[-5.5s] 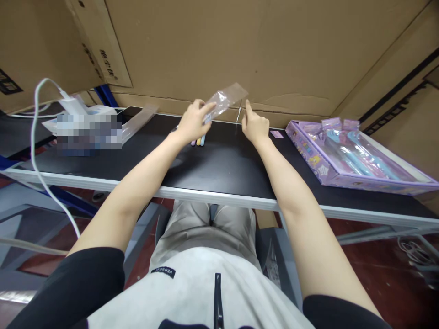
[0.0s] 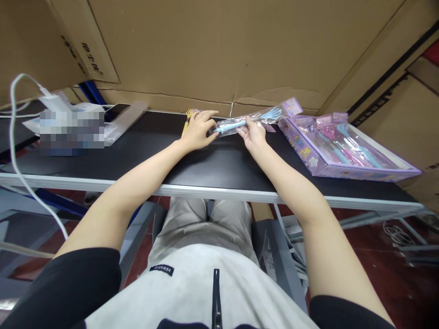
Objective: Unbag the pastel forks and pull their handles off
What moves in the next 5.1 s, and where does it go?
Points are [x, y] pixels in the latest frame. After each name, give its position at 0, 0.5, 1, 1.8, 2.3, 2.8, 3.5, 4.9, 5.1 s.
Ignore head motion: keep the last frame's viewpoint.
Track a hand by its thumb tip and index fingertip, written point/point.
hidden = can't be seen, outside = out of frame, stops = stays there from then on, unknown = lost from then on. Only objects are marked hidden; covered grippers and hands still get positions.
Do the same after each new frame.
clear plastic bag: [254, 119] [244, 121] [242, 123] [267, 115] [257, 118] [241, 125] [218, 162] [213, 158] [210, 158]
pastel blue fork: [248, 121] [240, 122] [237, 121] [182, 107] [191, 121] [192, 123] [192, 115] stops
small purple label card: [291, 107] [279, 115] [273, 119] [308, 120] [300, 115] [281, 111] [222, 117] stops
left hand: [218, 134]/[217, 130] [217, 127]/[214, 130] [213, 126]/[211, 128] [189, 105]/[184, 107] [196, 126]/[192, 127] [198, 132]/[192, 131] [218, 119]/[214, 123] stops
right hand: [241, 111]/[243, 116] [257, 105]/[247, 114] [270, 115]/[263, 112] [303, 116]/[298, 108] [296, 111]/[286, 102] [278, 106]/[266, 105] [219, 116]/[215, 124] [222, 116]/[222, 111] [225, 115]/[225, 111]

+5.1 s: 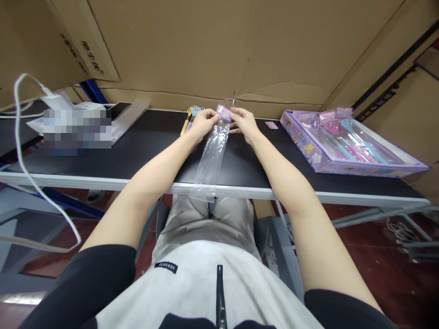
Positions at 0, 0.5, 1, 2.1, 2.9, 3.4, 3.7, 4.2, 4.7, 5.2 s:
clear plastic bag: [212, 155] [203, 154] [202, 153] [205, 151] [206, 151] [207, 149] [207, 149] [206, 148] [206, 146] [213, 135]
small purple label card: [224, 112] [221, 116] [218, 117] [275, 113] [275, 120] [270, 123] stops
left hand: [218, 117]/[217, 119] [212, 119]/[213, 122] [209, 120]/[211, 122] [209, 119]/[209, 119] [211, 118]/[212, 120] [211, 118]/[211, 120] [211, 119]/[212, 120] [210, 116]/[211, 119] [208, 109]/[208, 114] [228, 114]/[221, 107]
right hand: [227, 112]/[226, 108] [226, 114]/[229, 115] [220, 115]/[225, 118] [278, 116]/[275, 112] [279, 123]/[276, 121] [276, 128]/[270, 125] [268, 125]/[274, 124] [265, 126]/[275, 121] [227, 117]/[219, 95] [240, 107]/[234, 100]

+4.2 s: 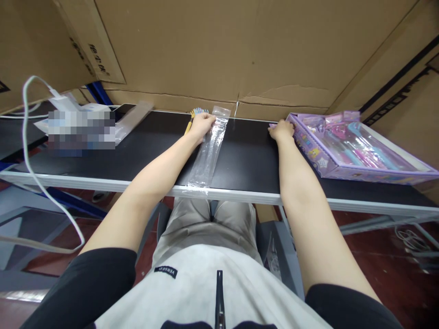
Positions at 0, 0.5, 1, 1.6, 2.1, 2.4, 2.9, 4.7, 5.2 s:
clear plastic bag: [209, 151] [209, 149] [216, 138] [209, 91] [139, 116] [146, 124] [155, 117] [141, 129] [141, 129]
left hand: [213, 118]/[214, 121] [211, 112]/[211, 116] [231, 116]/[225, 109] [220, 109]/[218, 86] [155, 119]/[145, 110] [163, 129]/[157, 121] [159, 134]/[159, 130] [212, 129]/[218, 129] [212, 130]/[218, 131]
right hand: [269, 129]/[279, 123] [231, 119]/[223, 97] [244, 109]/[238, 103] [248, 111]/[252, 92] [246, 132]/[243, 120] stops

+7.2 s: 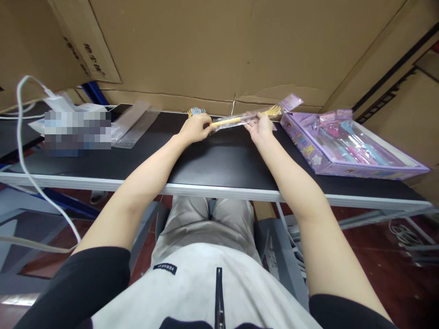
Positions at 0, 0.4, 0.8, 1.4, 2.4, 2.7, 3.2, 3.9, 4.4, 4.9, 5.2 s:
clear plastic bag: [252, 116] [251, 118] [277, 115] [282, 119] [254, 132] [245, 136] [222, 161] [216, 161] [205, 155] [215, 142] [210, 143]
pastel yellow fork: [245, 118] [242, 119] [238, 117] [202, 107] [205, 125] [204, 132] stops
small purple label card: [291, 102] [289, 106] [317, 114] [314, 113] [280, 111] [269, 110] [225, 113] [224, 117] [220, 121] [260, 111] [278, 116]
left hand: [214, 127]/[210, 130] [212, 126]/[208, 129] [209, 122]/[206, 125] [196, 94]/[193, 101] [209, 140]/[204, 139] [215, 127]/[209, 131] [218, 119]/[215, 126] [217, 123]/[213, 124] [211, 122]/[212, 124] [198, 116]/[197, 116] [199, 113]/[198, 116]
right hand: [261, 110]/[255, 109] [279, 108]/[268, 108] [307, 112]/[301, 108] [321, 114]/[317, 108] unknown

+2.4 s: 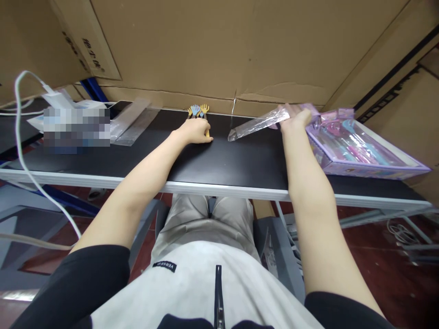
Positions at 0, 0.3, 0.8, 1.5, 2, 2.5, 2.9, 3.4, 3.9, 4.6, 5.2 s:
clear plastic bag: [255, 130] [246, 135] [222, 159] [216, 159] [205, 154] [215, 140] [210, 141] [212, 142] [212, 142] [211, 143] [208, 143]
small purple label card: [281, 109] [270, 108] [226, 111] [225, 115] [220, 119] [261, 109] [278, 114] [273, 122] [270, 123] [270, 123] hidden
left hand: [209, 139]/[204, 137] [215, 125]/[209, 129] [219, 117]/[215, 124] [218, 121]/[214, 122] [211, 120]/[212, 122] [199, 114]/[197, 114] [199, 111]/[198, 114] [199, 109]/[198, 113] [200, 110]/[200, 114] stops

